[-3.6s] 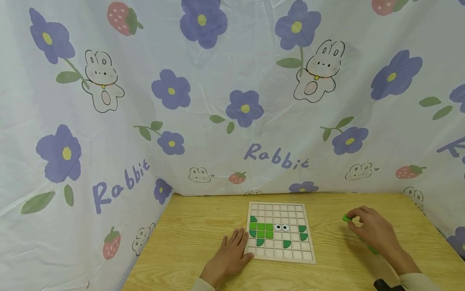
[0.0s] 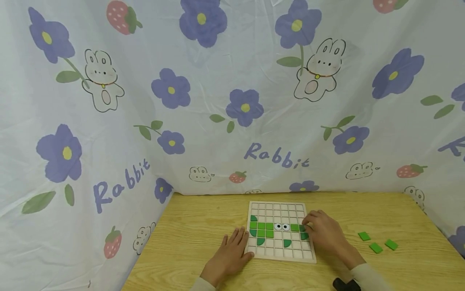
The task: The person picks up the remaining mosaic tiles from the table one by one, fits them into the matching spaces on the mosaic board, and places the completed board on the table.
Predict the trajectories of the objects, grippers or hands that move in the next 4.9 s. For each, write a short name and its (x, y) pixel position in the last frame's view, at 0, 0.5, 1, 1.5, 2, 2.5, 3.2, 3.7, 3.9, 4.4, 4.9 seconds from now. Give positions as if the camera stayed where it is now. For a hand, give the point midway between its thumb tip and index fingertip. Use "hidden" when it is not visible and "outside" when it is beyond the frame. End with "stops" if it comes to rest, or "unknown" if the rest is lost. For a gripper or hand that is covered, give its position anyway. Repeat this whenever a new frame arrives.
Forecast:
light green square tile: (364, 236) (364, 236) (364, 236) (364, 236) (363, 235) (364, 236) (364, 236) (358, 234) (355, 232) (344, 226) (327, 221)
right hand: (296, 225) (321, 225) (346, 227) (355, 229) (353, 233) (353, 235) (353, 236) (348, 233) (345, 231) (333, 227) (317, 222)

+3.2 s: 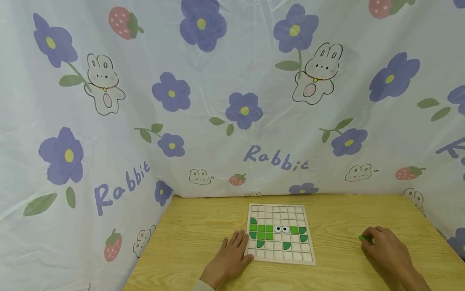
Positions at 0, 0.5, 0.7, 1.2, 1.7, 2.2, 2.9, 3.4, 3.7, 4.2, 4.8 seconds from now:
light green square tile: (363, 238) (358, 236) (355, 234) (343, 228) (326, 223) (306, 222) (283, 232) (278, 235) stops
right hand: (352, 238) (347, 235) (345, 233) (333, 229) (317, 224) (298, 223) (277, 231) (271, 237) (270, 237) (271, 237) (279, 234)

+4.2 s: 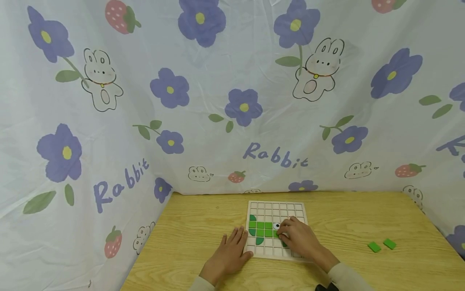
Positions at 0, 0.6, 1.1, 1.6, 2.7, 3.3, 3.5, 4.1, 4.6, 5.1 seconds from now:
right hand: (270, 234) (278, 231) (292, 228) (311, 224) (353, 232) (360, 244) (360, 246) (359, 245) (358, 244) (354, 239)

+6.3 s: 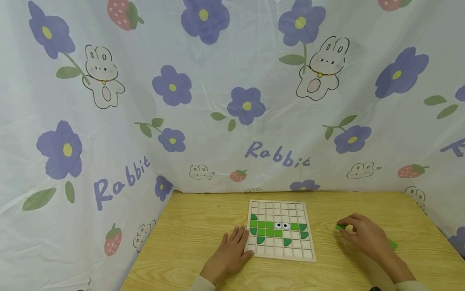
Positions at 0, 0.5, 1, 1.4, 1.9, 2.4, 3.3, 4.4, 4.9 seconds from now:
light green square tile: (340, 227) (318, 223) (299, 225) (290, 231) (287, 234) stops
right hand: (328, 228) (308, 224) (291, 225) (281, 231) (279, 233) (279, 233) (308, 226) (374, 236) (379, 245)

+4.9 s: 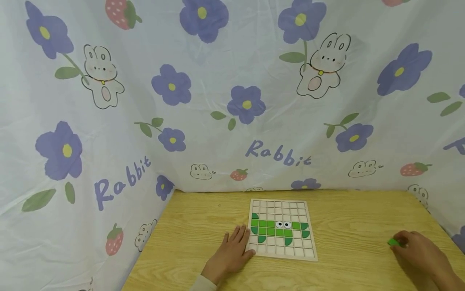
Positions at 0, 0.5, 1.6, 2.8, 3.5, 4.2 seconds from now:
light green square tile: (393, 242) (393, 243) (386, 233) (336, 214) (312, 220) hidden
right hand: (381, 244) (382, 246) (373, 229) (325, 215) (304, 220) unknown

